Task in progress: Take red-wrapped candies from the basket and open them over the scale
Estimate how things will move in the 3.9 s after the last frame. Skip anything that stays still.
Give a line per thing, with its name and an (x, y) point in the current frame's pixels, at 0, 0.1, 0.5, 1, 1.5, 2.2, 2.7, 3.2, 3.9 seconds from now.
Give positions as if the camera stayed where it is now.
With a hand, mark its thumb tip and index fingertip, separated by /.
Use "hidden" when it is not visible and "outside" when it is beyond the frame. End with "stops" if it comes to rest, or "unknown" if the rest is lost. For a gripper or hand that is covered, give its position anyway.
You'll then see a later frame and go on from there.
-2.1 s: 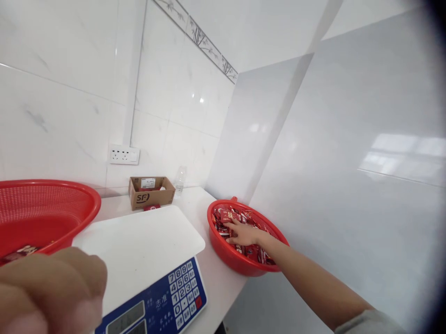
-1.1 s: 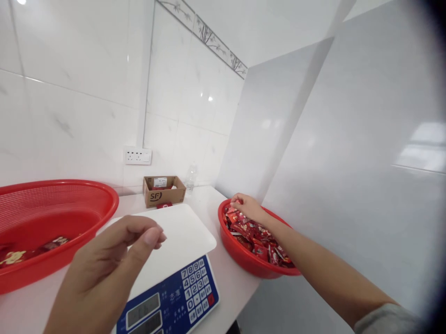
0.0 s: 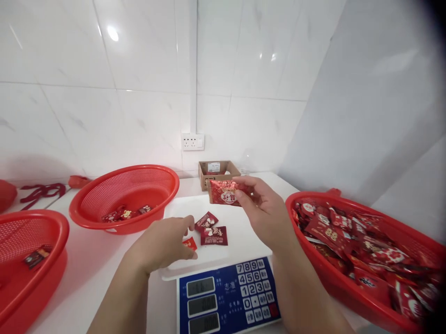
red snack packet with gold edges: (224, 192) (224, 193) (233, 202) (234, 214) (227, 208) (233, 199) (236, 205) (236, 198) (234, 198)
left hand: (190, 250)/(191, 238) (187, 243)/(191, 235) (209, 232)/(218, 229) (208, 235)/(216, 232) (225, 214)/(226, 219) (228, 211)/(227, 215) (235, 217)/(230, 225) (224, 202)/(231, 217) (223, 202)/(230, 219)
right hand: (236, 191)/(230, 181) (237, 191)/(229, 182) (237, 198)/(226, 194) (236, 209)/(221, 199) (232, 204)/(226, 184) (226, 209)/(223, 214) (229, 206)/(233, 224) (233, 204)/(231, 217) (232, 196)/(228, 198)

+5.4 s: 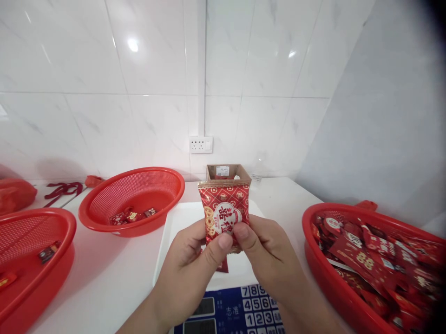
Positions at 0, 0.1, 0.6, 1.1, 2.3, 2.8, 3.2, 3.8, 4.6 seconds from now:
red snack packet with gold edges: (225, 213) (225, 214) (222, 217) (213, 215) (224, 240) (226, 220) (230, 212) (228, 229) (220, 230)
left hand: (232, 230)/(245, 222) (231, 230)/(247, 224) (227, 233)/(247, 236) (237, 239)/(243, 249) (209, 214)/(224, 233) (208, 211)/(214, 231) (221, 218)/(227, 236) (225, 226)/(240, 236) (227, 231)/(226, 244)
right hand: (232, 221)/(229, 249) (233, 221)/(233, 251) (234, 228)/(223, 257) (232, 220)/(232, 250) (240, 229)/(252, 260) (239, 206)/(230, 229) (259, 210)/(251, 232) (231, 225)/(227, 241) (229, 231)/(227, 232)

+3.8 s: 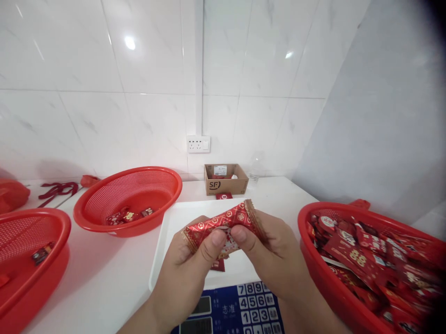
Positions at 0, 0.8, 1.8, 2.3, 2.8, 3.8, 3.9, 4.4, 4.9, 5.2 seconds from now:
red snack packet with gold edges: (223, 228) (215, 229) (217, 236) (229, 236) (221, 235) (224, 230) (227, 228) (226, 229) (238, 235) (237, 232)
left hand: (220, 225)/(235, 235) (222, 230)/(221, 243) (224, 237)/(219, 248) (236, 245)/(233, 235) (242, 243)/(255, 217) (230, 237)/(250, 240) (225, 233)/(250, 245) (223, 233)/(242, 261) (218, 232)/(240, 262) (222, 231)/(240, 252)
right hand: (226, 224)/(223, 240) (224, 230)/(223, 231) (224, 240)/(223, 235) (241, 228)/(238, 232) (230, 234)/(207, 236) (235, 229)/(230, 264) (239, 226)/(232, 264) (247, 228)/(225, 275) (225, 236)/(217, 254) (233, 243)/(207, 245)

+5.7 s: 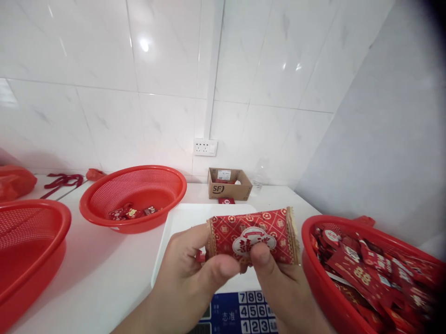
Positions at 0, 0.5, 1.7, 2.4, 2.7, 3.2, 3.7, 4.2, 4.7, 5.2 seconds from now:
red snack packet with gold edges: (252, 238) (234, 229) (232, 243) (220, 233) (217, 230) (224, 222) (224, 225) (228, 230) (232, 228) (222, 235)
left hand: (235, 248)/(244, 267) (223, 215)/(218, 248) (226, 218)/(214, 244) (235, 223)/(232, 223) (226, 217)/(226, 219) (232, 224)/(248, 238) (234, 227)/(248, 238) (239, 229)/(245, 253) (230, 223)/(251, 240) (226, 215)/(233, 216)
right hand: (254, 240)/(222, 238) (219, 238)/(215, 258) (236, 219)/(228, 235) (233, 225)/(229, 238) (219, 233)/(229, 255) (231, 228)/(232, 252) (235, 231)/(228, 252) (238, 243)/(217, 254) (233, 238)/(217, 252) (227, 231)/(222, 234)

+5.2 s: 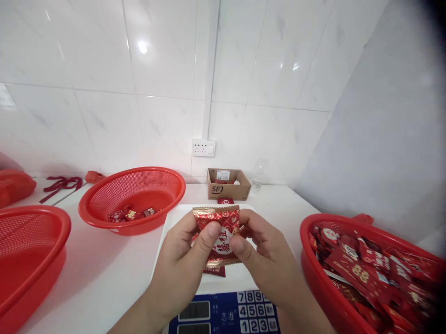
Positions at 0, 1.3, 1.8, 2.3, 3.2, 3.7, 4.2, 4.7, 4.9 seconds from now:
red snack packet with gold edges: (219, 236) (223, 214) (228, 223) (224, 218) (217, 216) (221, 212) (220, 215) (214, 223) (214, 223)
left hand: (221, 216)/(229, 216) (229, 225)/(241, 217) (234, 238)/(247, 229) (230, 228)/(236, 219) (225, 225)/(230, 213) (226, 221)/(228, 214) (224, 217)/(228, 206) (226, 222)/(223, 218) (226, 223)/(225, 222)
right hand: (223, 232)/(219, 234) (232, 223)/(226, 239) (232, 231)/(217, 242) (224, 228)/(220, 241) (224, 228)/(219, 233) (228, 220)/(224, 228) (228, 221)/(221, 219) (227, 223)/(225, 231) (226, 226)/(224, 234)

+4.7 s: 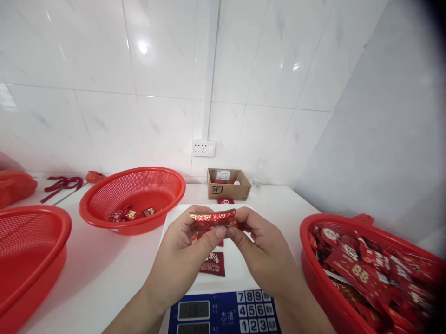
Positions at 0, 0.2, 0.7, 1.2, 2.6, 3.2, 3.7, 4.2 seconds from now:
red snack packet with gold edges: (214, 223) (213, 222) (215, 233) (225, 241) (224, 224) (218, 222) (219, 223) (221, 231)
left hand: (225, 221)/(223, 218) (225, 222)/(225, 222) (229, 227)/(218, 234) (233, 228)/(234, 226) (225, 221)/(224, 219) (229, 223)/(240, 226) (239, 235)/(242, 228) (237, 240)/(239, 247)
right hand: (227, 223)/(224, 230) (226, 225)/(224, 233) (222, 228)/(218, 219) (229, 219)/(231, 236) (228, 223)/(209, 220) (234, 226)/(228, 251) (234, 223)/(220, 242) (233, 232)/(208, 235)

